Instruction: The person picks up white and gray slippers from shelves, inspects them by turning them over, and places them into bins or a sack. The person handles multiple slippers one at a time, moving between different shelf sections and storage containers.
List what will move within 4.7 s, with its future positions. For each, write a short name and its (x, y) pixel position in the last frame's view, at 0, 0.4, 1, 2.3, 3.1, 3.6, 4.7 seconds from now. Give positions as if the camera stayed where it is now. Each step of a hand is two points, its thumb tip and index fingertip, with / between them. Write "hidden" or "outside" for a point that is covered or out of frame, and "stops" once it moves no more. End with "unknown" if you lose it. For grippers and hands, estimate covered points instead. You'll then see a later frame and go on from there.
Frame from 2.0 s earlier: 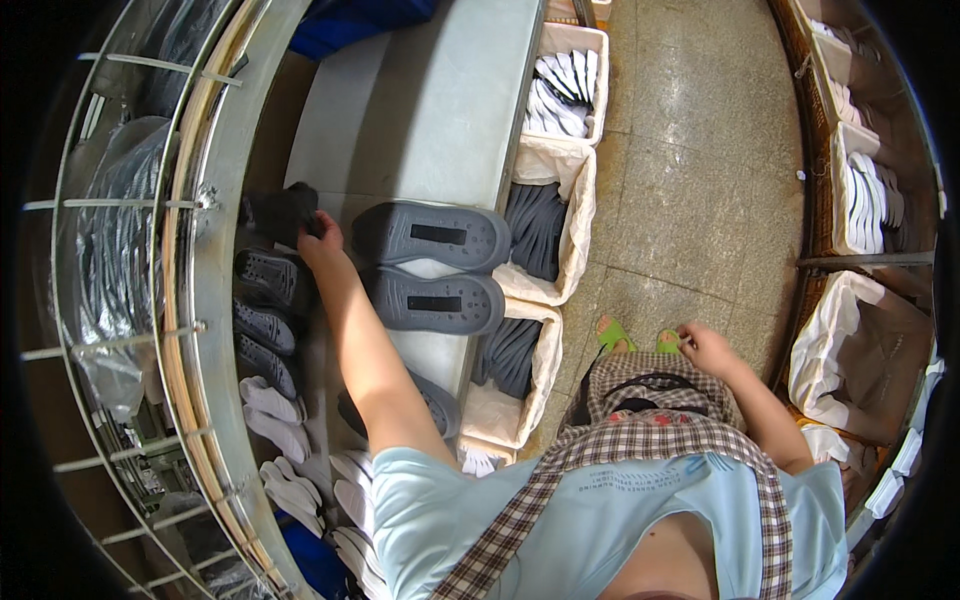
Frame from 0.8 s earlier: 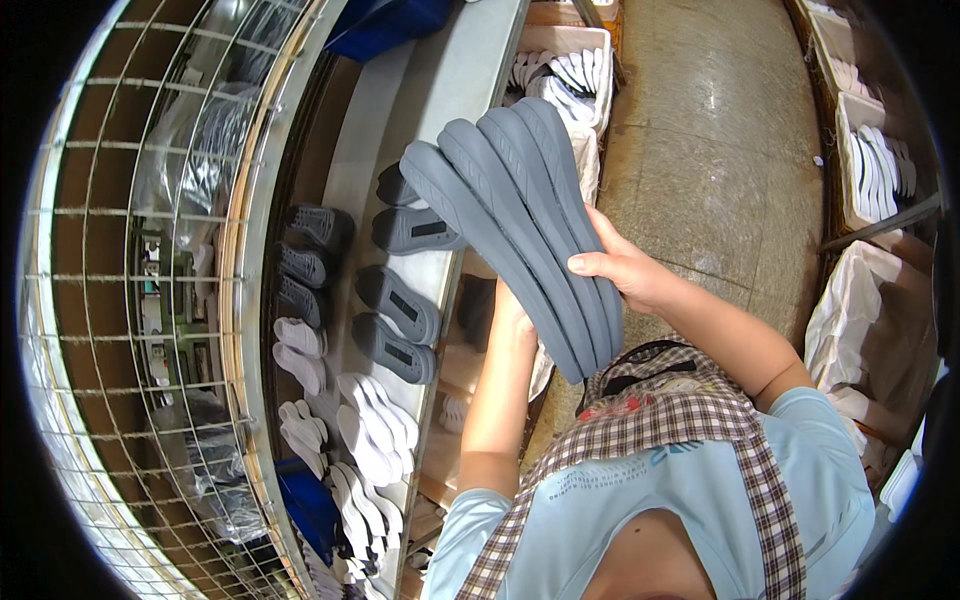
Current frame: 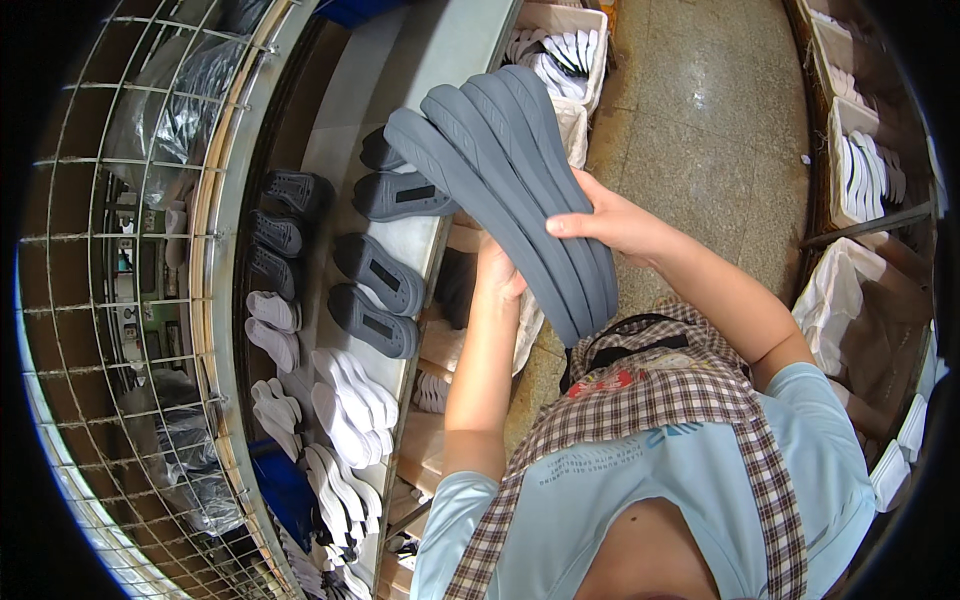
stack of gray slipper soles: (518, 198) (557, 216) (551, 224) (569, 240) (411, 129) (400, 129) (400, 129)
stack of gray slipper soles: (298, 192) (298, 192) (298, 192) (298, 192) (298, 192) (298, 192) (379, 267)
left hand: (517, 205)/(530, 193) (534, 218)/(543, 199) (526, 237)/(537, 219) (527, 232)/(559, 227) (368, 125)/(386, 125) (323, 169)/(337, 176) (407, 373)/(414, 348)
right hand: (552, 223)/(541, 167) (597, 179)/(567, 152) (616, 245)/(590, 197) (623, 224)/(580, 211) (668, 268)/(661, 271) (652, 253)/(647, 257) (448, 249)/(444, 235)

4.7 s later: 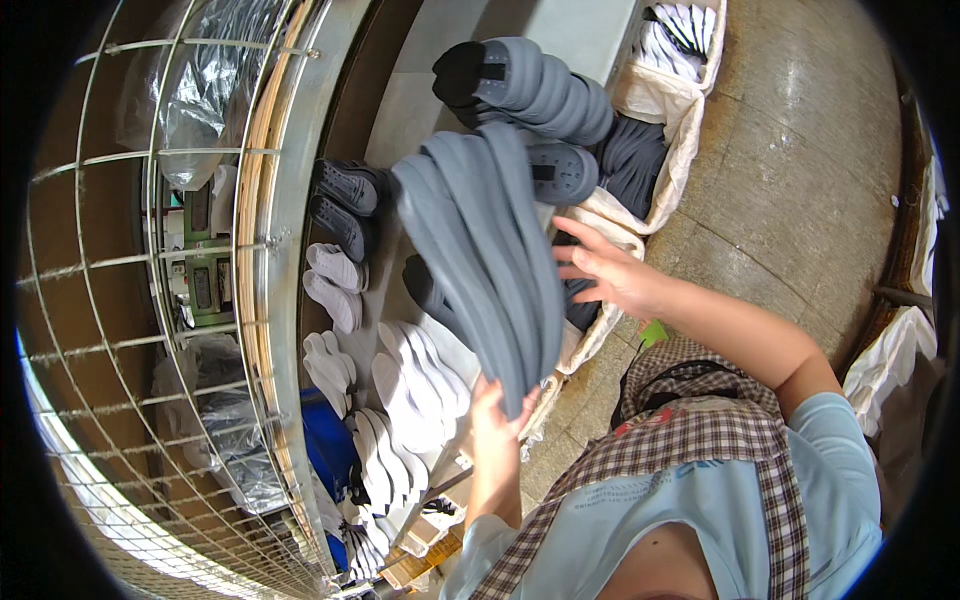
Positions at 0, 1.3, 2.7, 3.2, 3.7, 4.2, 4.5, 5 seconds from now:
stack of gray slipper soles: (522, 90) (522, 90) (522, 90) (522, 90) (522, 90) (533, 90) (566, 88) (567, 88)
stack of gray slipper soles: (483, 258) (669, 274) (696, 312) (624, 320) (512, 167) (517, 164) (531, 168) (549, 170)
left hand: (498, 380)/(506, 346) (651, 276)/(647, 241) (660, 299)/(684, 283) (593, 299)/(608, 270) (462, 176)/(490, 164) (467, 173)/(483, 173) (466, 172)/(477, 191) (480, 142)/(463, 153)
right hand: (576, 256)/(562, 228) (702, 342)/(709, 225) (739, 342)/(715, 257) (756, 293)/(724, 256) (661, 96)/(647, 86) (523, 52)/(521, 83) (523, 25)/(526, 50) (463, 64)/(467, 76)

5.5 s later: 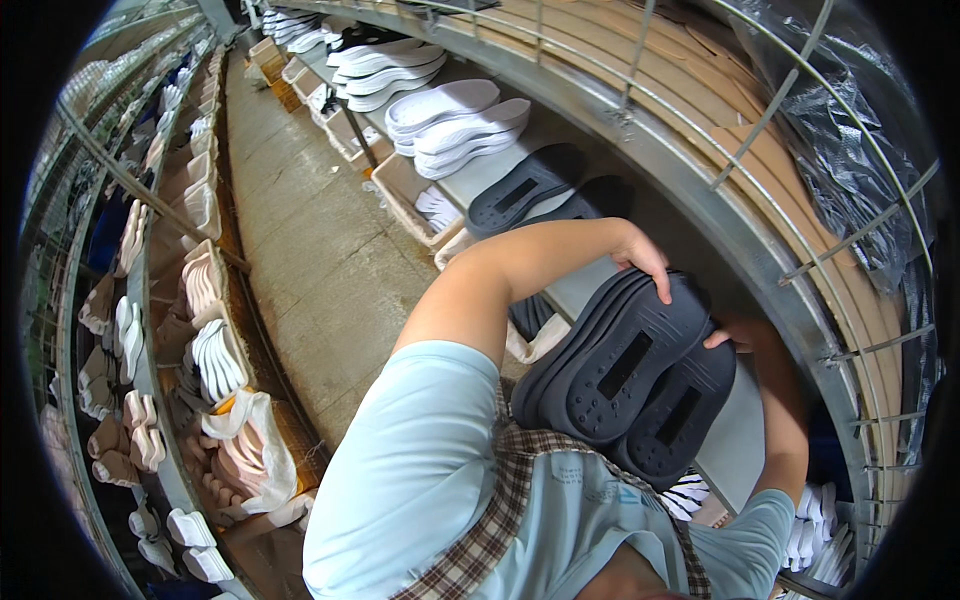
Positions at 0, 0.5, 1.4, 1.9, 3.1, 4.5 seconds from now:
stack of gray slipper soles: (678, 412) (574, 383) (221, 189) (205, 151) (220, 74) (236, 39)
stack of gray slipper soles: (615, 360) (365, 291) (261, 217) (230, 159) (215, 89) (204, 65)
left hand: (665, 301)/(664, 295) (309, 246)/(320, 236) (227, 248)/(242, 252) (204, 183)/(214, 188) (202, 102)/(208, 103) (202, 70)/(205, 71)
right hand: (706, 350)/(696, 317) (670, 382)/(670, 358) (271, 196)/(266, 211) (236, 155)/(234, 166) (237, 77)/(238, 80) (243, 40)/(244, 42)

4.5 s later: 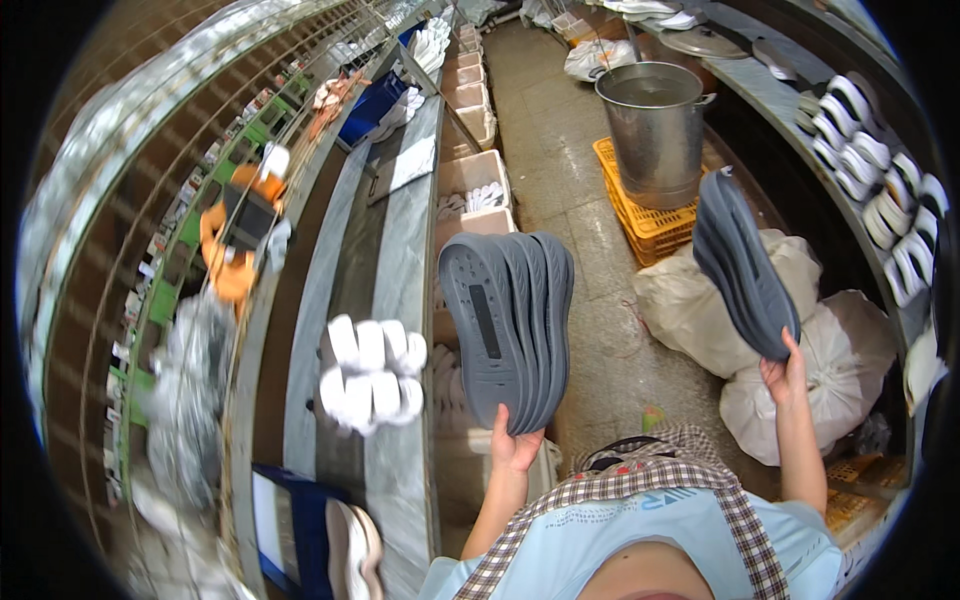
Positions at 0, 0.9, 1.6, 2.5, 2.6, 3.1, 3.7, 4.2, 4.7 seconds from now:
stack of gray slipper soles: (742, 262) (669, 92) (664, 120) (642, 112) (641, 111) (636, 64) (638, 55) (686, 121) (644, 324)
stack of gray slipper soles: (506, 330) (478, 138) (520, 104) (539, 81) (540, 80) (575, 59) (595, 49) (626, 64) (652, 97)
left hand: (497, 405)/(518, 390) (465, 168)/(477, 170) (497, 119)/(509, 126) (511, 88)/(521, 97) (513, 87)/(523, 96) (540, 64)/(548, 70) (561, 50)/(568, 52) (604, 49)/(607, 46) (640, 77)/(646, 72)
right hand: (784, 326)/(774, 329) (695, 80)/(712, 82) (687, 117)/(689, 102) (653, 110)/(659, 106) (654, 109)/(659, 105) (645, 63)/(647, 55) (644, 62)/(648, 51) (672, 140)/(684, 162) (593, 331)/(591, 344)

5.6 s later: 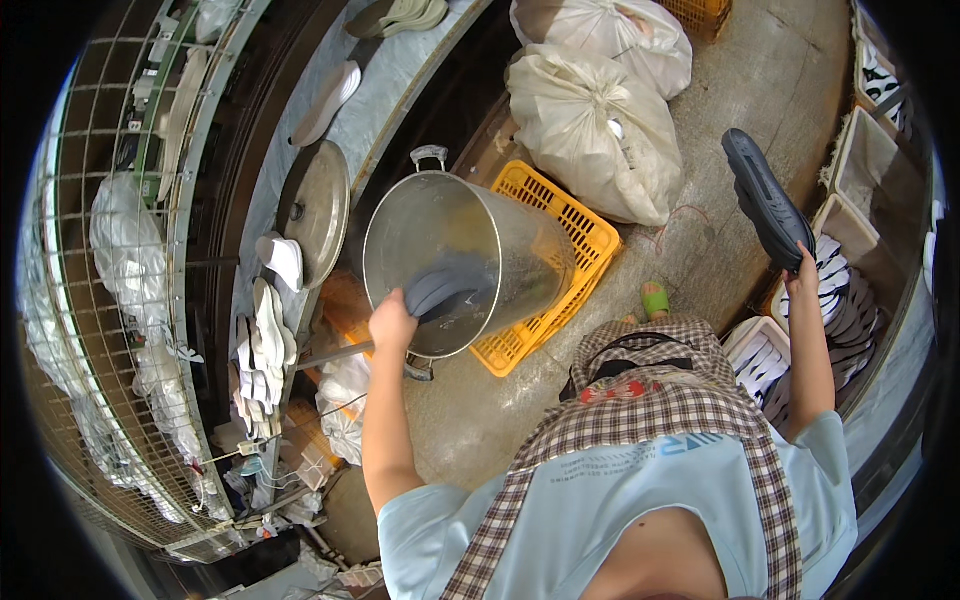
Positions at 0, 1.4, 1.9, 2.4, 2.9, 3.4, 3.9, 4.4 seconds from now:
stack of gray slipper soles: (768, 199) (781, 111) (813, 51) (859, 31) hidden hidden hidden hidden
stack of gray slipper soles: (447, 285) (368, 260) outside hidden hidden hidden hidden hidden
left hand: (406, 312)/(401, 299) (397, 334)/(388, 333) outside unknown
right hand: (798, 239)/(796, 248) (817, 142)/(814, 149) (844, 75)/(837, 83) unknown

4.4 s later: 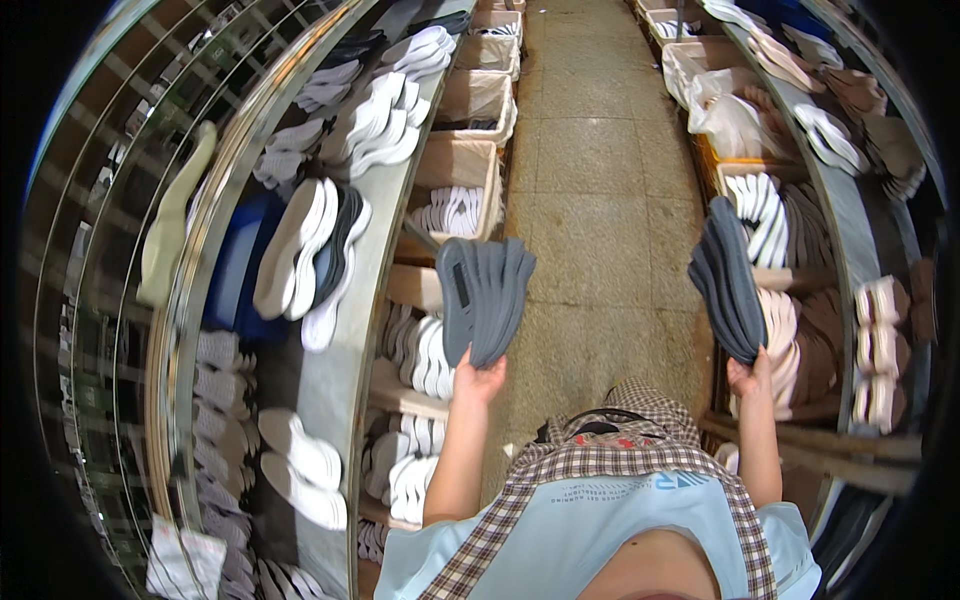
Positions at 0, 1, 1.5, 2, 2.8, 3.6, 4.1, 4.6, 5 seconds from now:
stack of gray slipper soles: (727, 280) (639, 59) (569, 37) (490, 40) (499, 78) stops
stack of gray slipper soles: (483, 297) (501, 62) (479, 56) (454, 64) (482, 97) (483, 90) (491, 66) stops
left hand: (469, 341)/(481, 338) (494, 75)/(501, 78) (477, 58)/(478, 67) (445, 56)/(435, 62) (486, 85)/(480, 86) (487, 93)/(470, 94) (534, 22)/(530, 22) (389, 34)/(380, 41) (344, 80)/(346, 90)
right hand: (755, 337)/(744, 340) (657, 59)/(653, 61) (587, 22)/(590, 27) (485, 48)/(482, 47) (480, 116)/(484, 122) (529, 70)/(526, 72) (542, 36)/(539, 37) (536, 32)/(534, 34) (528, 40)/(526, 42)

